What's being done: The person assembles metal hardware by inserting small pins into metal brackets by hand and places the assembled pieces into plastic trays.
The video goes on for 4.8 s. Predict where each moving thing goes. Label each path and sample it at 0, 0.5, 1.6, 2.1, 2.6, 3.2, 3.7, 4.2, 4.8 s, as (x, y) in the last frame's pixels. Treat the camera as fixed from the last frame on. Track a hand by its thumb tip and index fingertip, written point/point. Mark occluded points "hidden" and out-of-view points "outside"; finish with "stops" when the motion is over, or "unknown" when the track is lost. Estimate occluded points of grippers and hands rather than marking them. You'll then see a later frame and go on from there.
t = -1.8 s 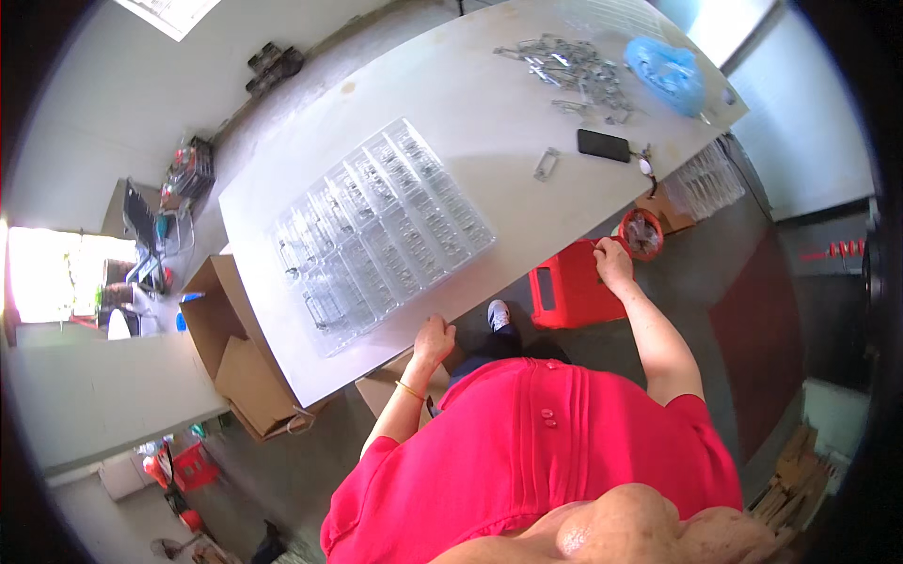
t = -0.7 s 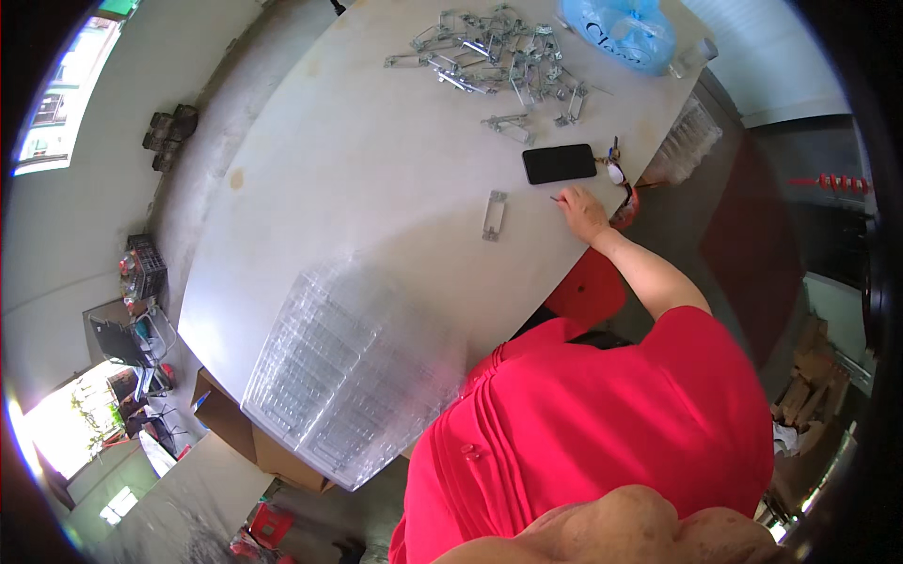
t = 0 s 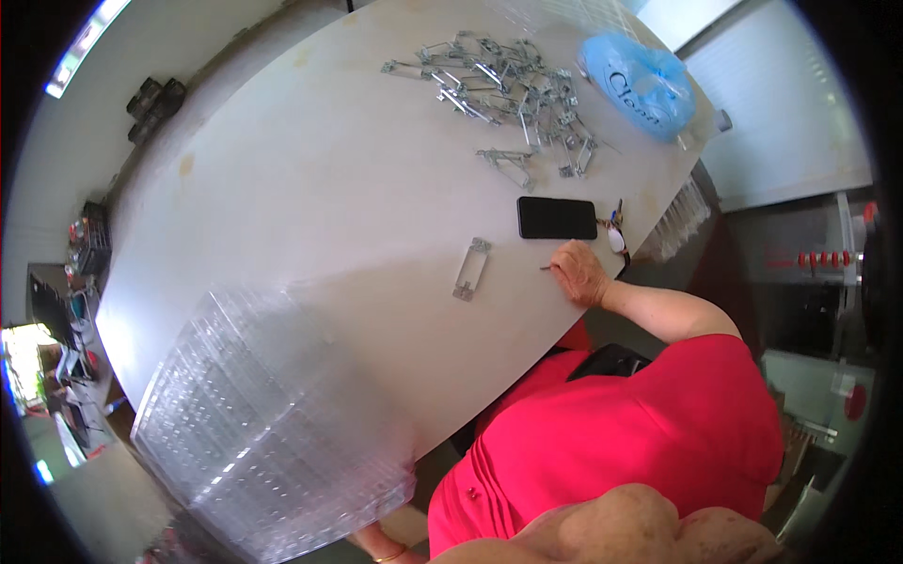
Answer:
rectangular silver metal bracket: (471, 269) (471, 269) (471, 269) (471, 269) (463, 268) (480, 275) (489, 283) (485, 238) (467, 256)
thin metal pin: (545, 268) (535, 282) hidden (524, 316) (530, 318) (528, 305) (526, 293) (529, 297) (536, 306)
left hand: (318, 454)/(310, 457) (361, 492)/(358, 493) (513, 330)/(507, 327) (515, 321)/(511, 313) (467, 286)/(446, 273) (487, 294)/(469, 286) (471, 275)/(502, 269) (478, 228)/(486, 225) (468, 246)/(463, 244)
right hand: (556, 272)/(556, 265) (544, 281)/(549, 274) (532, 321)/(529, 315) (539, 315)/(536, 310) (543, 309)/(545, 305) (542, 298)/(536, 300) (533, 288)/(528, 290) (535, 293)/(533, 291) (545, 302)/(546, 299)

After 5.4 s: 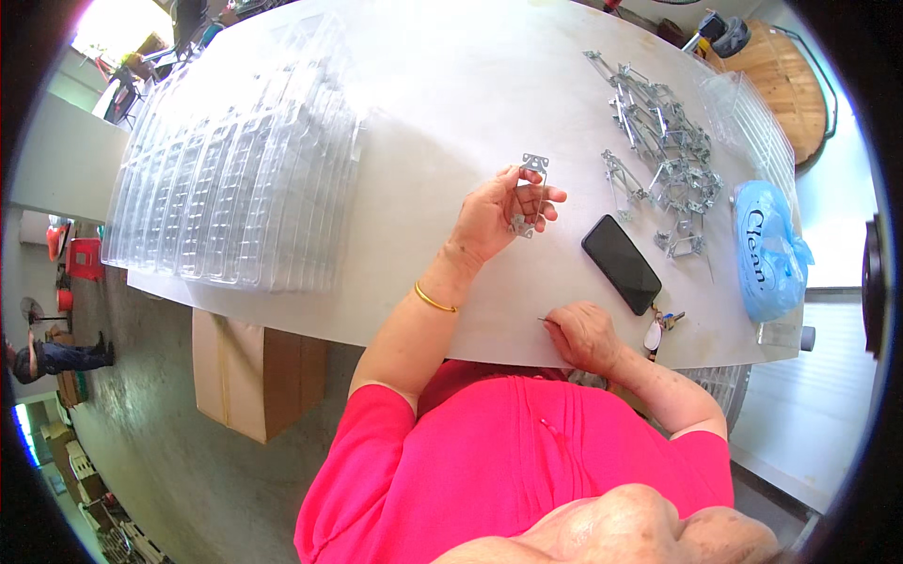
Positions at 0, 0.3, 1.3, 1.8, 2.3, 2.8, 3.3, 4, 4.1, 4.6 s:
rectangular silver metal bracket: (529, 195) (527, 188) (540, 201) (556, 197) (559, 203) (554, 199) (556, 199) (561, 201) (561, 201) (562, 209)
thin metal pin: (543, 320) (547, 313) (574, 241) (589, 195) (577, 187) (568, 192) (573, 203) stops
left hand: (510, 166)/(536, 181) (509, 162)/(533, 173) (552, 194)/(555, 179) (571, 225)/(557, 185) (553, 203)/(560, 195) (551, 206)/(551, 194) (551, 207)/(549, 196) stops
right hand: (550, 327)/(555, 321) (554, 324)/(555, 317) (599, 254)/(595, 241) (592, 195)/(593, 187) (586, 191)/(589, 189) (575, 196)/(580, 196) (580, 210)/(590, 208) stops

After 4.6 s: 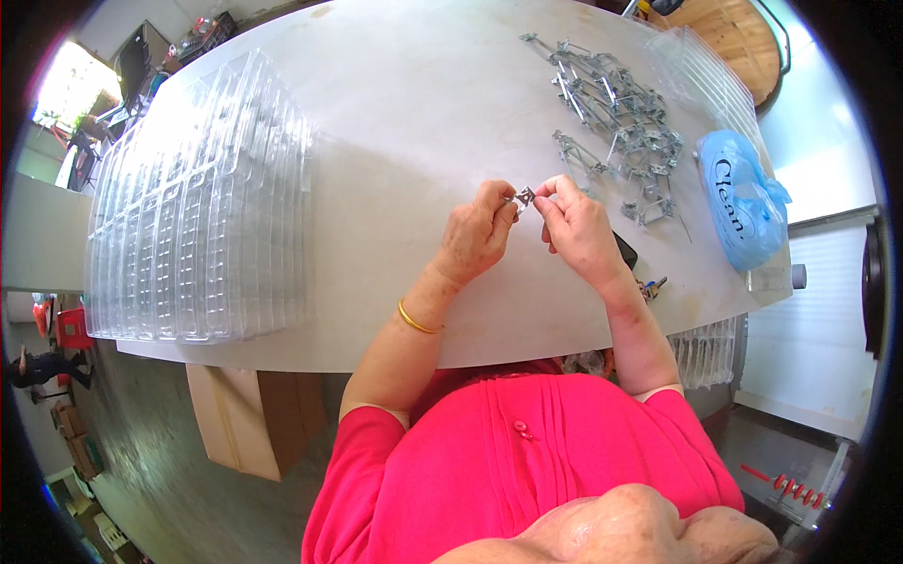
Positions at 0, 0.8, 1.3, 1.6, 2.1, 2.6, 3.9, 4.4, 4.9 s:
rectangular silver metal bracket: (521, 200) (528, 207) (534, 195) (534, 196) (514, 210) (501, 204) (520, 196) (512, 191) (521, 201)
left hand: (511, 204)/(510, 195) (518, 210)/(518, 200) (511, 193)/(511, 172) (511, 199)/(533, 185) (498, 205)/(516, 167) (471, 201)/(495, 170) (509, 198)/(511, 202) (503, 190)/(502, 197) (512, 200)/(509, 204)
right hand: (542, 202)/(547, 195) (538, 206)/(540, 190) (566, 197)/(558, 185) (566, 209)/(565, 185) (546, 237)/(541, 216) (540, 241)/(547, 205) (537, 200)/(545, 203) (544, 207)/(555, 211) (543, 205)/(553, 208)

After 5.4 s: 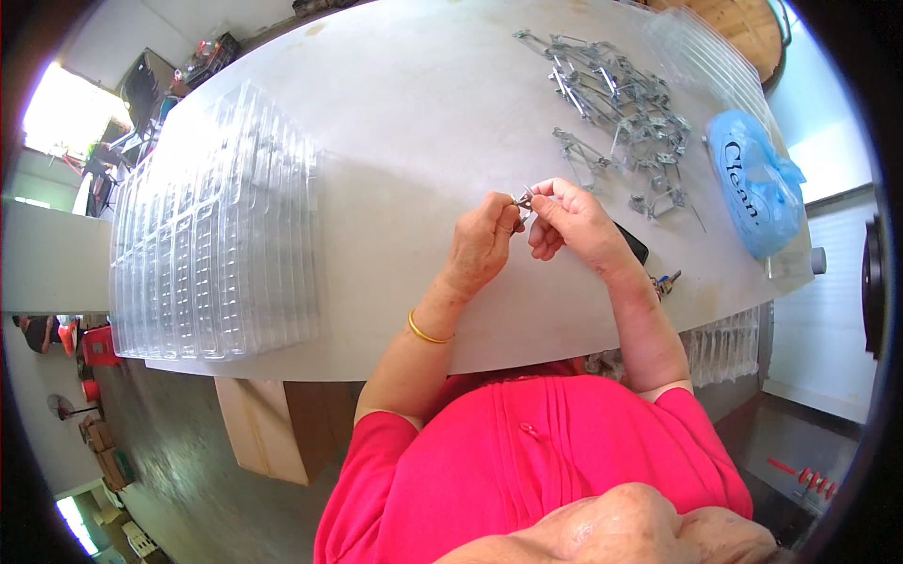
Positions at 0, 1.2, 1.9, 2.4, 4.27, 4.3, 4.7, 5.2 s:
rectangular silver metal bracket: (521, 206) (520, 215) (541, 229) (612, 209) (464, 169) stops
rectangular silver metal bracket: (571, 158) (571, 158) (571, 158) (571, 158) (518, 181) (516, 181) (513, 191) (497, 209)
thin metal pin: (531, 199) (538, 205) (559, 217) (626, 206) hidden hidden hidden (529, 178)
left hand: (512, 208)/(516, 209) (513, 205)/(519, 214) (530, 216)/(533, 223) (610, 222)/(594, 206) (510, 170)/(520, 163) (510, 172)/(521, 165) (505, 173)/(521, 168) (476, 187)/(521, 182)
right hand: (536, 195)/(530, 201) (543, 211)/(547, 211) (565, 224)/(575, 224) (630, 212)/(639, 213) (516, 181)/(531, 187) (511, 186)/(527, 192) (511, 202)/(523, 201) (544, 185)/(551, 178)

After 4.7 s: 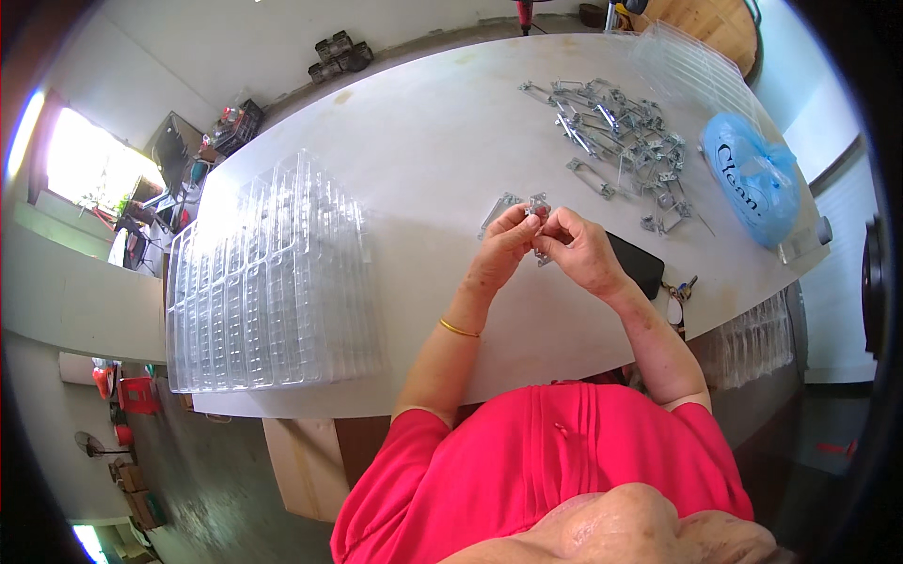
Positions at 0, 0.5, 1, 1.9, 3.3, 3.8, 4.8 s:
rectangular silver metal bracket: (497, 214) (497, 214) (497, 214) (516, 202) (490, 262) (473, 247) (177, 347)
rectangular silver metal bracket: (540, 230) (528, 247) (534, 251) (541, 282) (549, 282) stops
left hand: (532, 215)/(545, 209) (510, 230)/(546, 221) (518, 237)/(550, 225) (524, 203)/(512, 194) (464, 261)/(463, 251) (470, 277)/(464, 276) (174, 357)/(173, 363)
right hand: (540, 240)/(550, 238) (564, 220)/(570, 213) (569, 217)/(576, 213) (560, 258)/(565, 254) (575, 318)/(570, 312) (576, 326)/(570, 318) (581, 299)/(578, 295)

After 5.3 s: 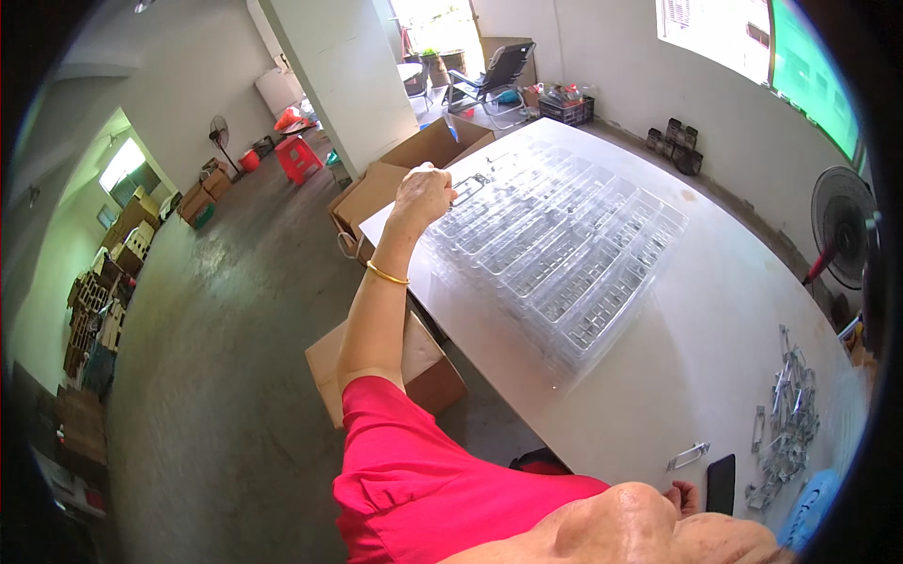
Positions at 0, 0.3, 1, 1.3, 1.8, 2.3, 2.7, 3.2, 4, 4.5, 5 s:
rectangular silver metal bracket: (689, 457) (689, 457) (689, 457) (689, 457) (688, 450) (704, 425) (697, 435) (696, 434) (695, 428) (693, 434) (692, 440)
thin metal pin: hidden hidden hidden hidden (661, 497) (675, 493) (721, 434) (719, 431) (718, 436) (718, 436) (711, 442)
left hand: (456, 195)/(446, 192) (454, 204)/(444, 200) (442, 196)/(444, 197) (508, 219)/(510, 216) (673, 458)/(680, 440) (701, 421)/(695, 427) (699, 424)/(690, 432) (698, 426)/(689, 432) (696, 421)/(687, 425) (694, 426)/(685, 430) (692, 436)/(682, 440)
right hand: (675, 488)/(676, 484) (674, 487)/(675, 484) (672, 492)/(671, 490) (666, 493)/(667, 486) (660, 508)/(667, 500) (676, 506)/(681, 505) (721, 441)/(724, 445) (720, 437)/(722, 443) (717, 448)/(718, 456) (718, 445)/(720, 454) (711, 447)/(711, 454)

